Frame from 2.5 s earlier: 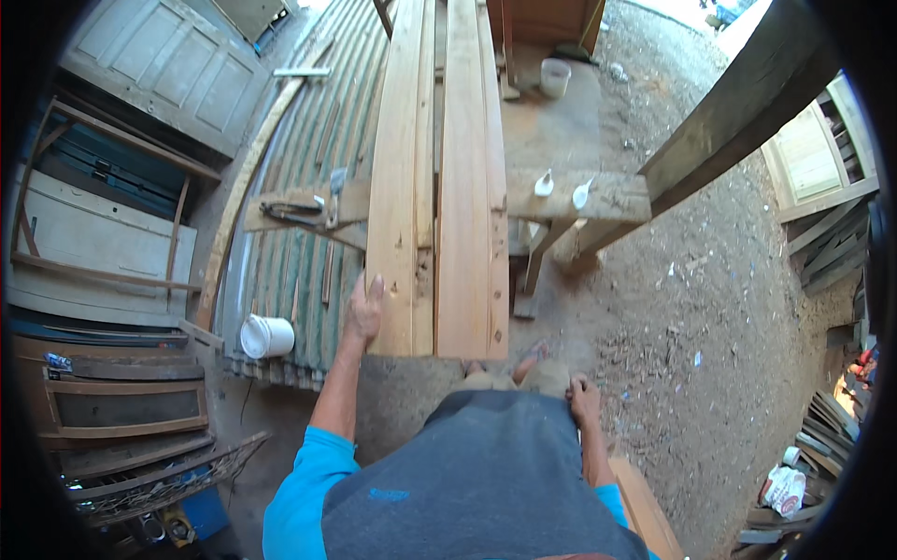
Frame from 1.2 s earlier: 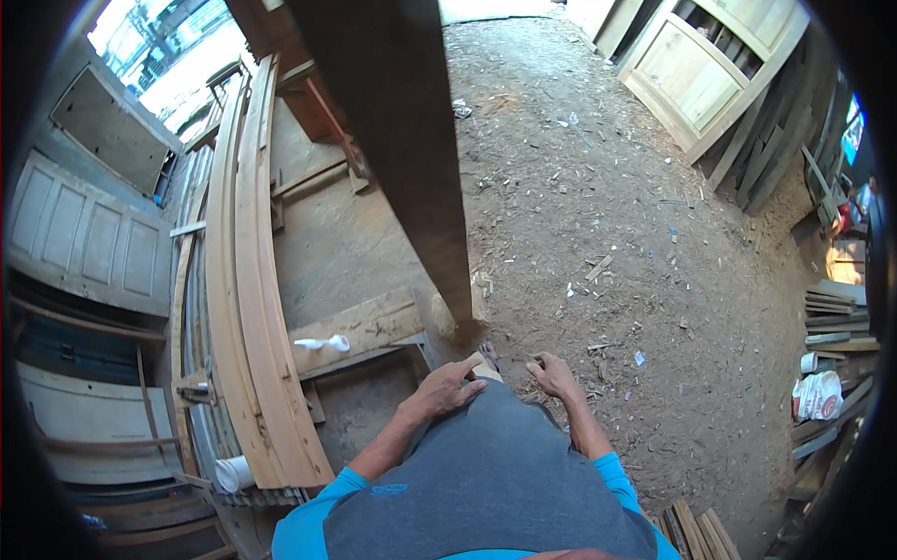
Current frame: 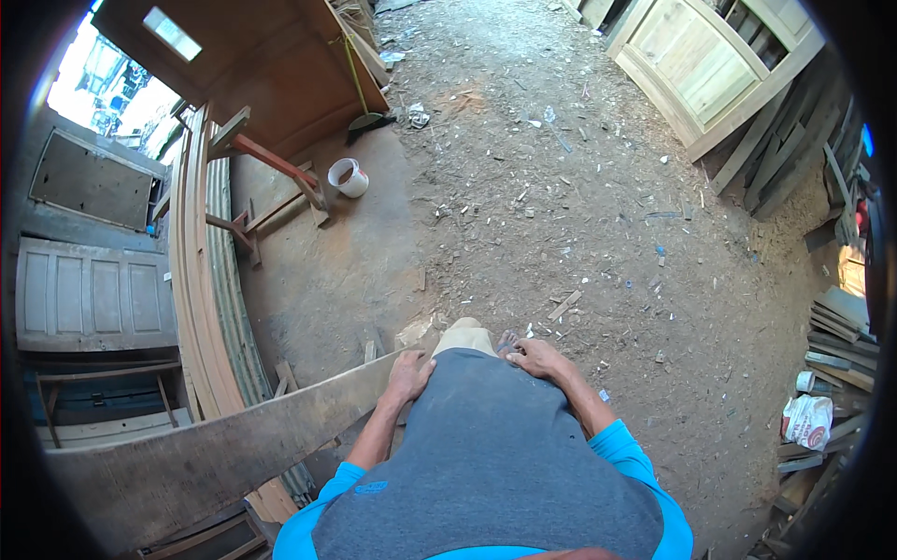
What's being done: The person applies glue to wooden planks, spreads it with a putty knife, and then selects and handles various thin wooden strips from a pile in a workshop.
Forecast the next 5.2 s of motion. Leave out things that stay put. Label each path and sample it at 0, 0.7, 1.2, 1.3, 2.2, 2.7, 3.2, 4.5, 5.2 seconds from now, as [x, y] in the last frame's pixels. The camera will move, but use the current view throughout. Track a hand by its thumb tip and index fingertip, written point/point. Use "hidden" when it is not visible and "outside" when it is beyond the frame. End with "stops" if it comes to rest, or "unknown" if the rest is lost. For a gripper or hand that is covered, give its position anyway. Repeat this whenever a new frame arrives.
left hand: [434, 363]/[425, 353] [433, 257]/[429, 268] [460, 89]/[455, 96] [451, 88]/[447, 97] [435, 7]/[432, 14] [426, 12]/[423, 21] outside outside outside
right hand: [510, 357]/[516, 352] [577, 245]/[576, 255] [589, 166]/[593, 173] [594, 145]/[597, 152] [535, 20]/[540, 26] outside/[514, 2] outside outside outside

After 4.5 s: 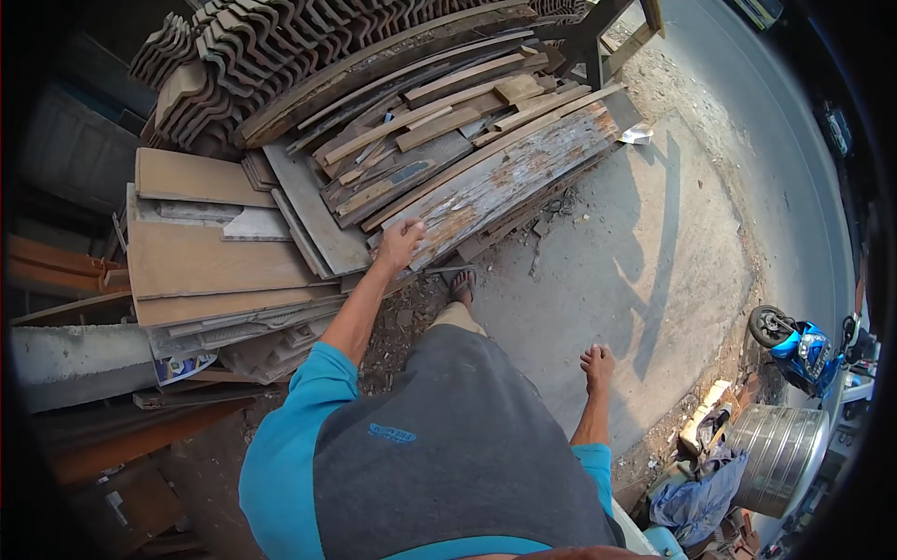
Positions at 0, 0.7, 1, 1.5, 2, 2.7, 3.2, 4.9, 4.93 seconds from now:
dark brown grooved wooden strip: [541, 108] [541, 108] [541, 108] [541, 108] [541, 108] [546, 106] [495, 99] [557, 289] [550, 288]
long pale wooden strip: [413, 116] [416, 111] [405, 95] [421, 104] stops
left hand: [418, 226]/[419, 223] [354, 139]/[362, 141] [388, 118]/[390, 119] [416, 123]/[398, 136] [453, 128]/[439, 124] [514, 137]/[509, 129] [459, 121]/[467, 129] [513, 226]/[548, 241] [516, 222]/[559, 238]
right hand: [592, 343]/[588, 346] [579, 356]/[576, 364] [572, 342]/[575, 349] [567, 353]/[566, 360] [562, 353]/[562, 360] [544, 391]/[544, 398] [561, 296]/[576, 290] [552, 316]/[567, 303] [544, 316]/[557, 303]

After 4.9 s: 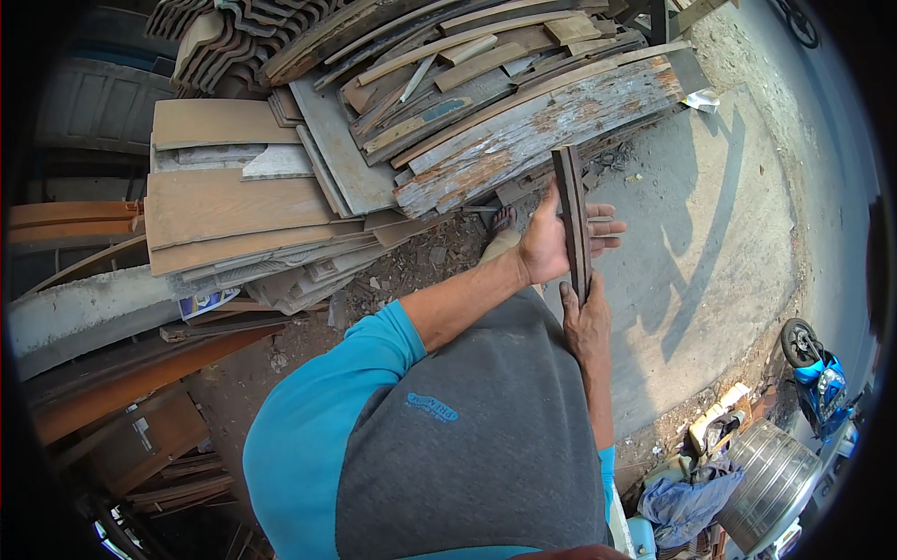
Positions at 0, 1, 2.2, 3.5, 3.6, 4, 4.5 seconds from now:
dark brown grooved wooden strip: [577, 259] [542, 151] [585, 158] [611, 111] [612, 121] [587, 132] [639, 134]
long pale wooden strip: [455, 39] [455, 39] [474, 45] [545, 115] [543, 115] [556, 90] [587, 69]
left hand: [548, 179]/[598, 202] [480, 75]/[533, 89] [426, 65]/[416, 74] [523, 138]/[520, 166] [523, 140]/[519, 163] [518, 131]/[514, 154] [533, 99]/[550, 134]
right hand: [566, 287]/[584, 275] [545, 193]/[571, 202] [578, 186]/[600, 205] [611, 150]/[611, 178] [607, 159]/[609, 188] [582, 182]/[590, 183] [620, 189]/[627, 181]

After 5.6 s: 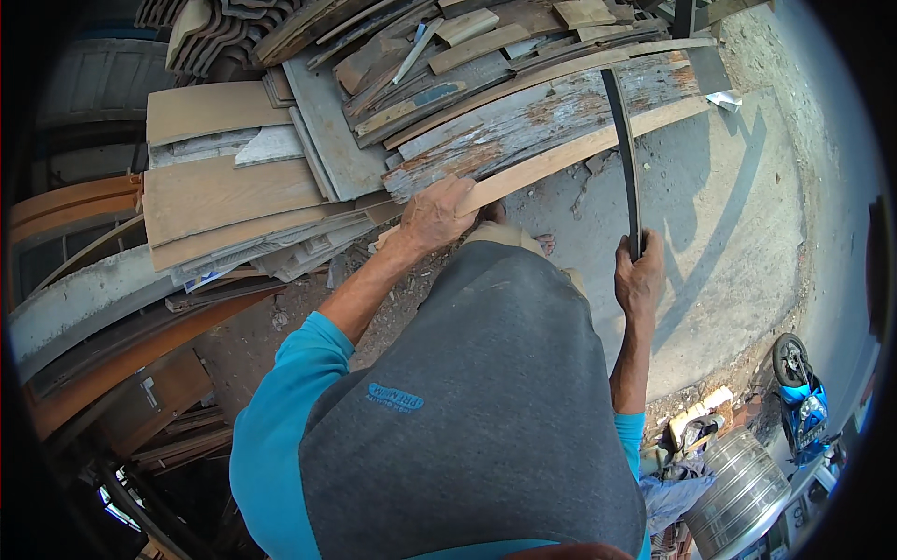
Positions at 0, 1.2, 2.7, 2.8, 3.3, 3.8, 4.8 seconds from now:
dark brown grooved wooden strip: [631, 175] [668, 185] [592, 216] [590, 215] [593, 230] [590, 226] [579, 122]
long pale wooden strip: [554, 161] [512, 78] [496, 52] stops
square wooden block: [467, 27] [467, 27] [467, 27] [467, 27] [468, 21] [465, 23] [470, 84]
left hand: [473, 215]/[472, 186] [427, 135]/[420, 143] [470, 70]/[457, 63] [471, 57]/[458, 57] [460, 26]/[460, 38] [456, 57]/[462, 54] [479, 123]/[484, 56]
right hand: [626, 243]/[635, 237] [633, 212]/[641, 210] [575, 249]/[586, 252] [573, 250]/[585, 251] [575, 263]/[588, 268] [572, 259]/[586, 261] [562, 130]/[568, 145]

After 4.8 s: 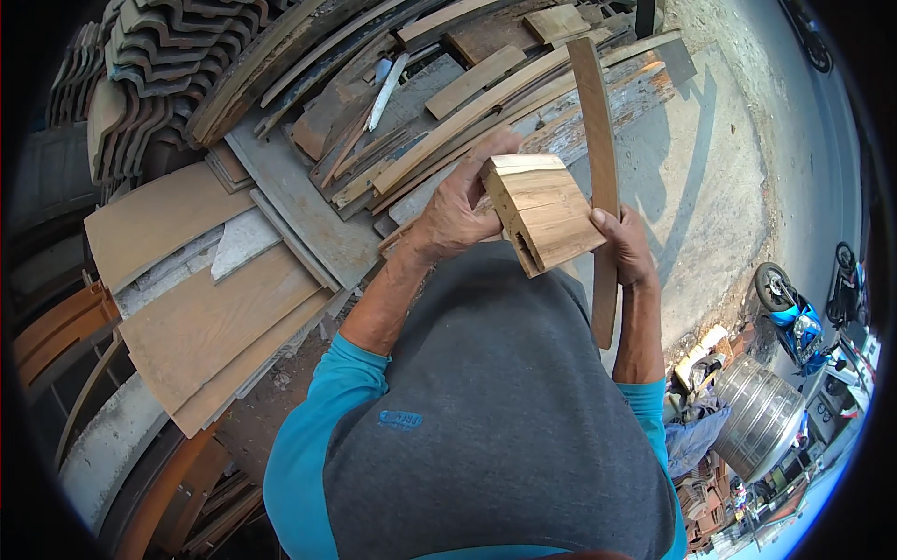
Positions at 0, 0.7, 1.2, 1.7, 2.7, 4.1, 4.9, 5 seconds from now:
dark brown grooved wooden strip: [604, 189] [617, 195] [582, 230] [539, 160] [515, 132] [519, 243] [485, 288] [480, 288]
square wooden block: [541, 213] [545, 237] [396, 160] [372, 168] [361, 160] stops
left hand: [519, 218]/[512, 136] [515, 228]/[539, 221] [389, 167]/[392, 160] [362, 178]/[362, 178] [398, 178]/[376, 169] [400, 221]/[400, 211] [323, 292]/[327, 267] [331, 294]/[337, 267]
right hand: [596, 209]/[589, 207] [590, 243]/[604, 231] [584, 275]/[585, 253] [541, 198]/[549, 181] [542, 191]/[547, 175] [620, 256]/[596, 257] [601, 304]/[598, 294] [598, 305]/[595, 295]

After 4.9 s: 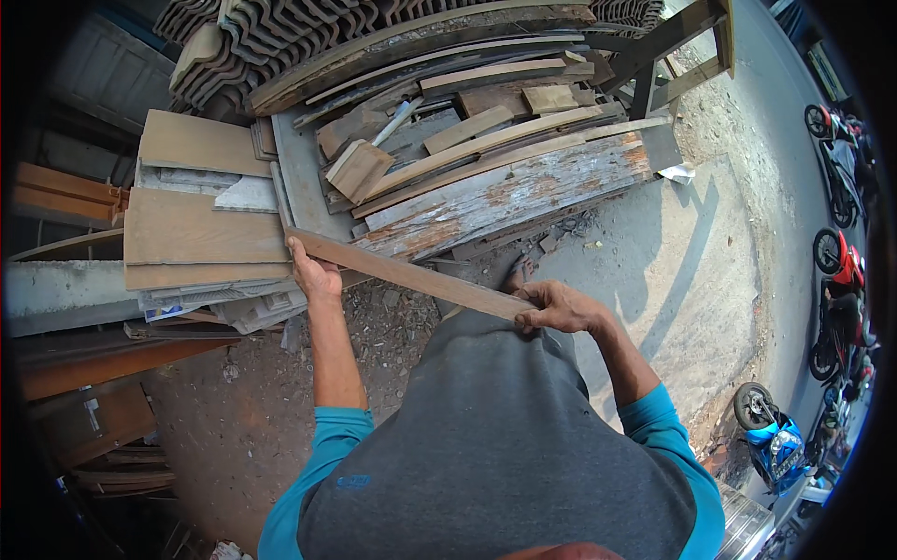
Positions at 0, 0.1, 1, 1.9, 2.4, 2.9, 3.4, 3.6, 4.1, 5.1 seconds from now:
dark brown grooved wooden strip: [413, 277] [410, 277] [402, 216] [365, 384] [455, 396] [450, 420] [492, 439] [481, 431] [419, 401] [453, 392]
long pale wooden strip: [484, 143] [484, 143] [484, 143] [484, 143] [484, 143] [484, 143] [484, 143] [484, 143] [484, 143] [497, 159]
short thin brown wooden slat: hidden hidden hidden hidden hidden hidden [375, 135] [383, 120] [424, 126] [423, 131]
left hand: [289, 238]/[301, 229] [293, 242]/[308, 231] [440, 212]/[438, 208] [394, 381]/[386, 384] [498, 405]/[491, 408] [493, 420]/[487, 421] [534, 433]/[530, 435] [521, 428]/[518, 430] [452, 414]/[454, 416] [484, 405]/[481, 408]
right hand: [519, 319]/[521, 316] [519, 324]/[520, 320] [474, 250]/[461, 211] [543, 159]/[543, 151] [514, 148]/[506, 131] [424, 129]/[416, 126] [401, 111]/[393, 112] [399, 100]/[397, 101] [464, 96]/[461, 90] [513, 173]/[507, 158]

